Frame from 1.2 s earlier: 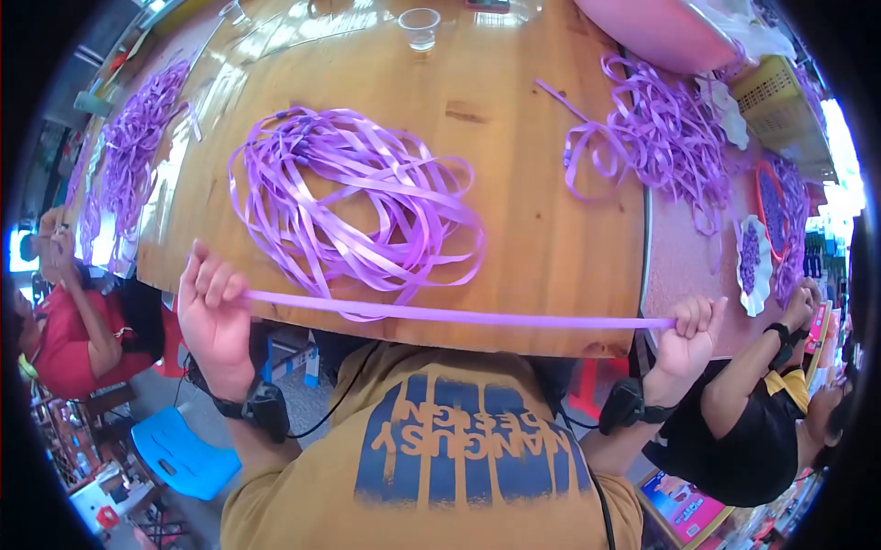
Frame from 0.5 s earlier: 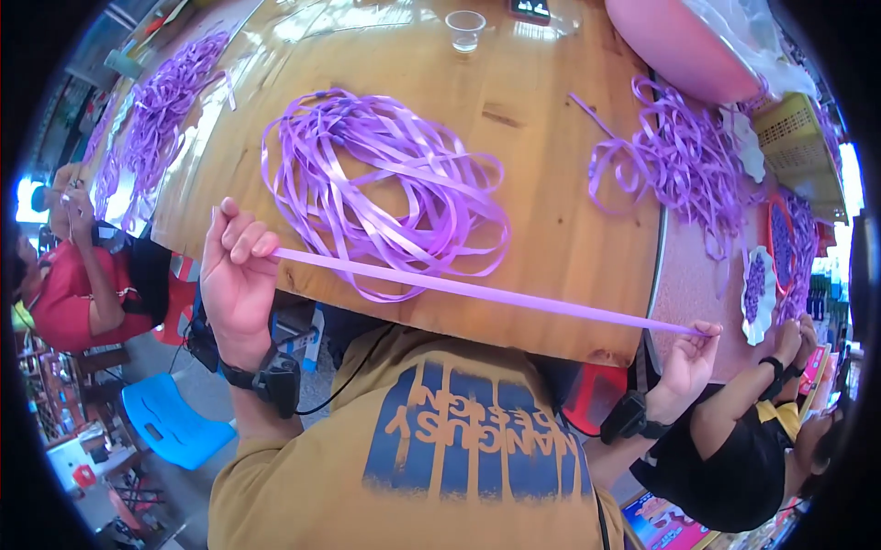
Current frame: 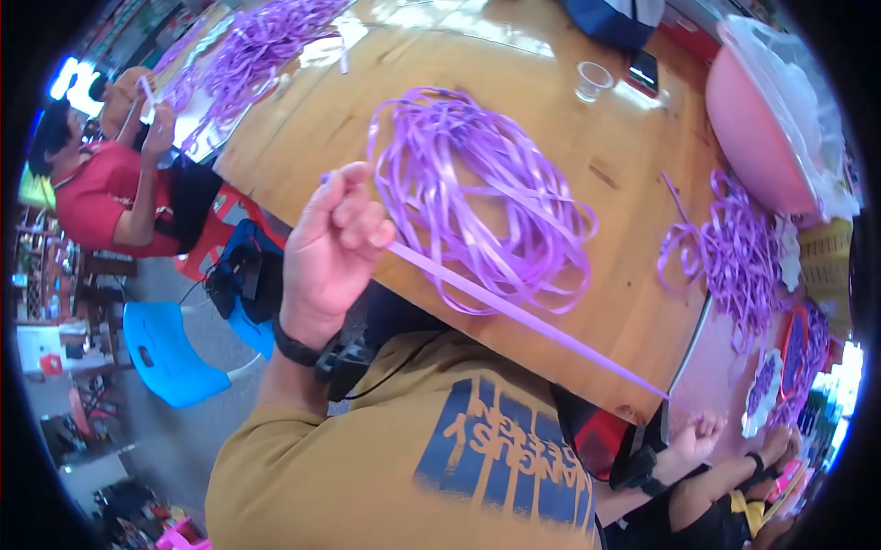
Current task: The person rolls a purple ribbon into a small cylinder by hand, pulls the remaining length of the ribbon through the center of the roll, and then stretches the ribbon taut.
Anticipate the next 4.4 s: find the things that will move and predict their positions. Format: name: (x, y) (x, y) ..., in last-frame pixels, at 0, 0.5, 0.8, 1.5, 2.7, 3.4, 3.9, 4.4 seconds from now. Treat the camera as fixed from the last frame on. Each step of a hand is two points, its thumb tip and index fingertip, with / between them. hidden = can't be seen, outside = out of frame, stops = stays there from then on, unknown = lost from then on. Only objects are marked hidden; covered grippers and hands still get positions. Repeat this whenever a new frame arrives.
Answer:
single purple ribbon strand: (512, 311) (542, 351) (529, 387) (521, 330) (623, 385) (607, 409) (615, 386) (608, 383)
left hand: (328, 177)/(362, 169) (409, 268)/(467, 280) (397, 279)/(447, 302) (306, 191)/(329, 189) (573, 363)/(603, 356) (574, 397)/(627, 393) (583, 406)/(605, 397) (569, 415)/(590, 417)
right hand: (716, 422)/(718, 418) (756, 448)/(751, 435) (753, 449)/(748, 437) (730, 441)/(733, 435) (682, 437)/(648, 423) (625, 414)/(587, 432) (617, 415)/(585, 435) (611, 414)/(577, 447)

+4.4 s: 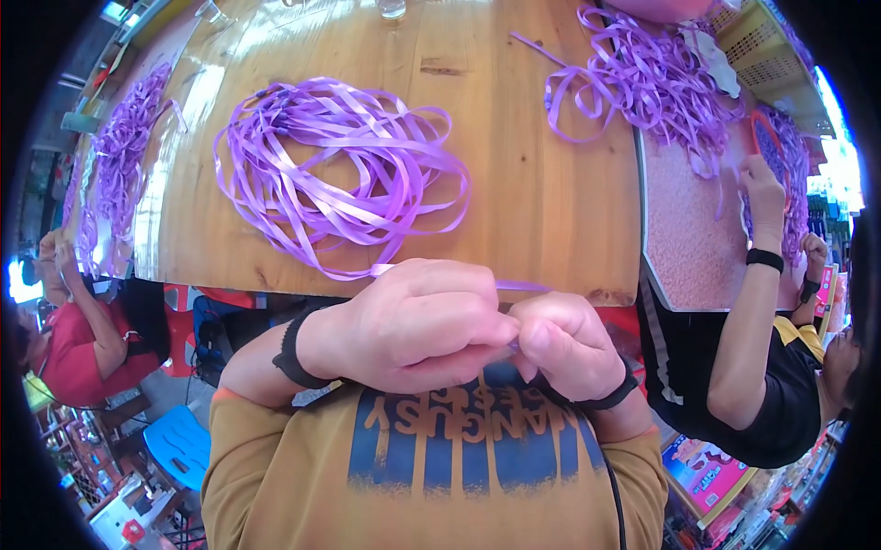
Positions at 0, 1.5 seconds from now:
single purple ribbon strand: (518, 286) (582, 138)
left hand: (489, 343)/(508, 338) (530, 196)/(528, 180)
right hand: (529, 326)/(526, 374) (610, 265)/(596, 260)

